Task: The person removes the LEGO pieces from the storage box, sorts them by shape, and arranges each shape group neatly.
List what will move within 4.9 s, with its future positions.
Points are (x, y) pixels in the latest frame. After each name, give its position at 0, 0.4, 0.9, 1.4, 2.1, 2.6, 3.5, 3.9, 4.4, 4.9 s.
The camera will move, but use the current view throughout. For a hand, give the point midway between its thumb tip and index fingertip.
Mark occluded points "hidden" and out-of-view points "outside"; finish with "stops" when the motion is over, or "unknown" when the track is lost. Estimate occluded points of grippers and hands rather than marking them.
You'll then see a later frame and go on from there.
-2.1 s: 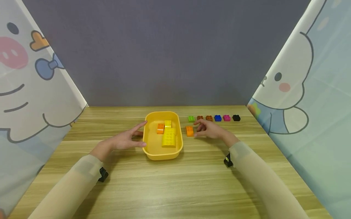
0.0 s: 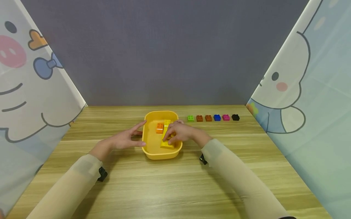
yellow rectangular LEGO brick: (166, 137) (168, 137) (167, 137) (166, 137) (163, 132) (175, 125) (201, 123) (207, 128) (204, 131) (205, 131)
yellow rectangular LEGO brick: (167, 144) (167, 144) (166, 144) (164, 143) (164, 137) stops
right hand: (164, 144) (165, 146) (164, 147) (164, 144) (162, 135) (174, 127) (199, 125) (204, 128) (202, 132) (205, 130)

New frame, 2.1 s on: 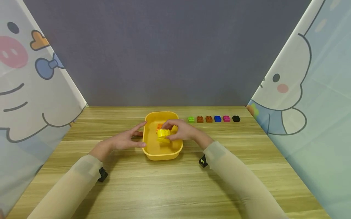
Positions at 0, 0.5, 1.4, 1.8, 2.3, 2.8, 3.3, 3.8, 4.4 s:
yellow rectangular LEGO brick: (163, 133) (175, 125) (202, 124) (207, 129) (205, 132) (205, 132) (203, 131) stops
right hand: (163, 136) (175, 128) (199, 126) (205, 129) (202, 133) (206, 131) (203, 131) stops

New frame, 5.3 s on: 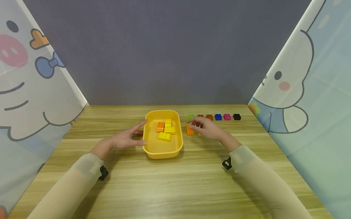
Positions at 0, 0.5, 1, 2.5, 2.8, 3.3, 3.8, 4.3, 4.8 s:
yellow rectangular LEGO brick: (165, 136) (165, 136) (164, 137) (161, 129) (172, 124) (197, 127) (214, 128) (215, 129) (215, 130)
right hand: (188, 126) (169, 129) (161, 133) (161, 132) (172, 126) (198, 129) (216, 130) stops

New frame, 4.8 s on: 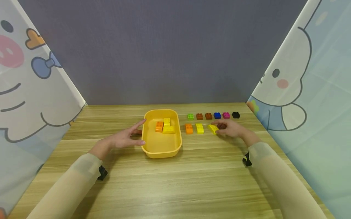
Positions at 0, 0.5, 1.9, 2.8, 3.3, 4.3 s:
right hand: (215, 129) (213, 128) (214, 125) (178, 126) (163, 126) (163, 135)

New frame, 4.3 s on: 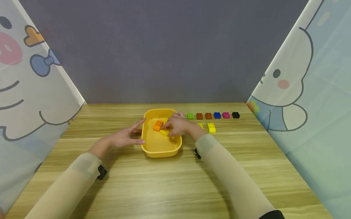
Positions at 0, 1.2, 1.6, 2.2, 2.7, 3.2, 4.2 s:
yellow rectangular LEGO brick: (166, 132) (163, 128) (176, 125) (211, 126) (224, 127) stops
right hand: (162, 134) (160, 129) (174, 125) (212, 126) (225, 127) stops

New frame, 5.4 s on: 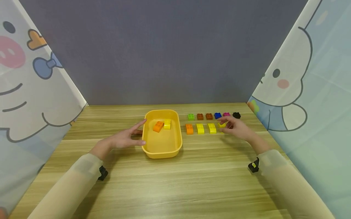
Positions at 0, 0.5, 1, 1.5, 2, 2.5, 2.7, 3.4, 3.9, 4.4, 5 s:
orange rectangular LEGO brick: (159, 127) (159, 127) (159, 127) (159, 127) (158, 127) (158, 132) (158, 132) (157, 133) (158, 133) (157, 125) (175, 124)
right hand: (220, 126) (197, 126) (172, 123) (157, 121) (157, 125) (155, 133) (155, 132) (155, 135) (156, 135) (156, 126) (176, 127)

